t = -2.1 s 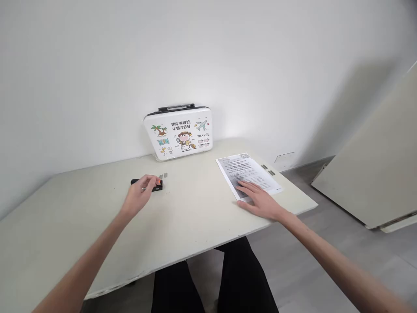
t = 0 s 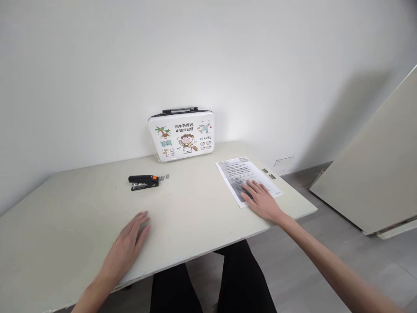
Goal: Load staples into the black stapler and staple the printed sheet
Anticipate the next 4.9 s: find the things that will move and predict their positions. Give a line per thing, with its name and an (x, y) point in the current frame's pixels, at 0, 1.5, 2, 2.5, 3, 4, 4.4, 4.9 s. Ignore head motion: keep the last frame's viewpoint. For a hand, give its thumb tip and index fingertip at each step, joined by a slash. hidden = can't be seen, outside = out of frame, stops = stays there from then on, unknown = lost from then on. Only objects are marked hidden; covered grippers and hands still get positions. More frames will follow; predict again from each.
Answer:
black stapler with orange button: (144, 182) (144, 182) (144, 182) (144, 182) (140, 186) (229, 206) (231, 205) (232, 204)
printed paper sheet: (246, 179) (157, 240) (156, 236) (156, 231) stops
left hand: (148, 230)/(150, 220) (143, 236)/(141, 214) (143, 236)/(142, 216) (143, 237)/(142, 217) (143, 237)/(142, 219) (173, 222)/(179, 215) (211, 215)/(213, 211) (217, 213)/(214, 210)
right hand: (243, 196)/(241, 186) (258, 175)/(267, 167) (243, 173)/(245, 168) (254, 173)/(255, 172) (143, 189)/(143, 180) (230, 208)/(224, 200) (244, 193)/(237, 192) (234, 206)/(233, 198)

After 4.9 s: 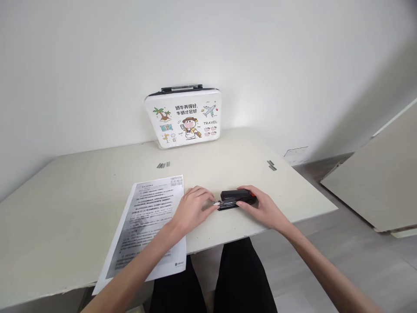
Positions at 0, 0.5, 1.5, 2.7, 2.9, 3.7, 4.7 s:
printed paper sheet: (149, 226) (149, 226) (149, 226) (149, 226) (149, 226) (149, 226) (167, 242)
strip of silver staples: (168, 163) (168, 163) (206, 194) (210, 201) (212, 203) hidden hidden
left hand: (219, 207)/(216, 204) (165, 169)/(164, 165) (206, 196)/(210, 194) (216, 203)/(219, 203) (214, 207)/(214, 203) (227, 206)/(222, 201) (182, 190)/(181, 186)

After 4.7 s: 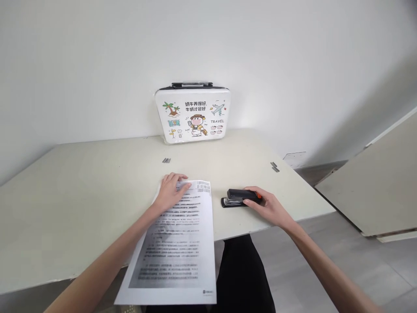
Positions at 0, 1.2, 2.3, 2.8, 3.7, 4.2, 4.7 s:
black stapler with orange button: (242, 198) (236, 198) (233, 200) (232, 199) (245, 196) (238, 199) (241, 197)
printed paper sheet: (175, 233) (195, 244) (195, 248) (195, 247) (194, 252) (184, 250) (182, 236)
left hand: (188, 184)/(186, 181) (223, 228)/(230, 213) (223, 229)/(232, 213) (223, 227)/(232, 213) (224, 226)/(232, 211) (208, 225)/(218, 213) (193, 215)/(201, 200)
right hand: (245, 200)/(242, 194) (228, 178)/(225, 186) (222, 182)/(222, 191) (222, 183)/(221, 191) (222, 188)/(219, 184) (246, 187)/(239, 196) (246, 193)/(243, 194)

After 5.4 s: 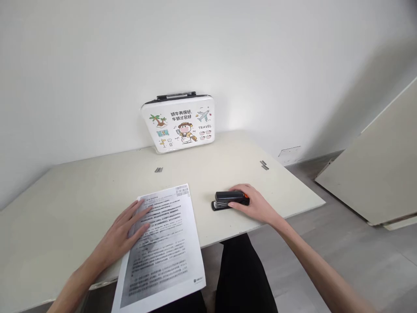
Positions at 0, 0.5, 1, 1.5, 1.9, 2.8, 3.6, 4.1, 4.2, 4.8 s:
black stapler with orange button: (231, 200) (231, 200) (231, 200) (231, 201) (231, 201) (235, 196) (246, 183) (238, 187) (229, 190) (185, 211)
printed paper sheet: (162, 241) (155, 239) (143, 232) (145, 231) (143, 232) (162, 224) (241, 173) (242, 176) stops
left hand: (147, 226)/(152, 208) (141, 224)/(146, 206) (130, 217)/(135, 199) (118, 217)/(115, 205) (143, 197)/(143, 195) (137, 263)/(141, 232) (240, 192)/(231, 175) (186, 210)/(186, 195) (173, 219)/(174, 203) (155, 239)/(158, 217)
right hand: (231, 203)/(230, 194) (231, 203)/(230, 194) (231, 203)/(231, 194) (231, 204)/(231, 196) (231, 205)/(232, 196) (235, 200)/(237, 194) (247, 187)/(248, 181) (238, 191)/(240, 185) (229, 194)/(231, 188) (186, 212)/(187, 206)

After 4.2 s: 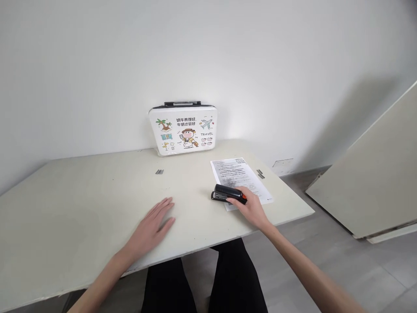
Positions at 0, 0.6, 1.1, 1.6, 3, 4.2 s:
black stapler with orange button: (229, 194) (185, 211) (186, 211) (187, 211) (201, 215) (165, 188)
strip of silver staples: hidden hidden hidden hidden (163, 219) (134, 228)
left hand: (173, 219)/(175, 203) (156, 238)/(160, 216) (156, 237)/(160, 216) (156, 236)/(153, 212) (167, 210)/(173, 207) (139, 222)/(143, 214)
right hand: (229, 197)/(231, 192) (188, 213)/(188, 207) (201, 202)/(194, 201) (193, 214)/(192, 205) (223, 220)/(208, 217) (169, 191)/(173, 184)

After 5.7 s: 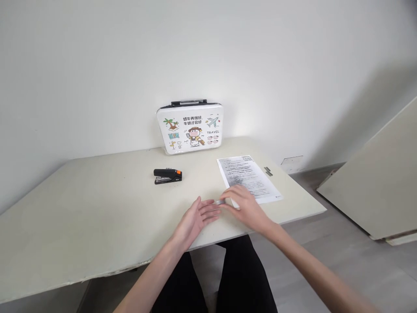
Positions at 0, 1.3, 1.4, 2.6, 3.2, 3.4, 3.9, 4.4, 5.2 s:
black stapler with orange button: (168, 176) (168, 176) (168, 176) (168, 176) (168, 180) (185, 179) (219, 200) (223, 200) (223, 200)
printed paper sheet: (247, 178) (247, 178) (246, 180) (164, 241) (150, 245) (152, 245) (142, 230) (148, 228) (148, 228)
strip of silver staples: (220, 202) (279, 181) stops
left hand: (202, 197)/(214, 203) (194, 213)/(197, 217) (194, 213)/(198, 217) (164, 230)/(168, 209) (152, 233)/(157, 212) (151, 233)/(157, 212) (144, 221)/(152, 202) (201, 214)/(205, 206) (200, 208)/(197, 207)
right hand: (221, 204)/(221, 203) (254, 197)/(250, 186) (252, 199)/(248, 187) (184, 263)/(176, 247) (176, 182)/(177, 178) (192, 181)/(194, 178) (231, 202)/(228, 197) (238, 190)/(230, 194) (230, 202)/(230, 196)

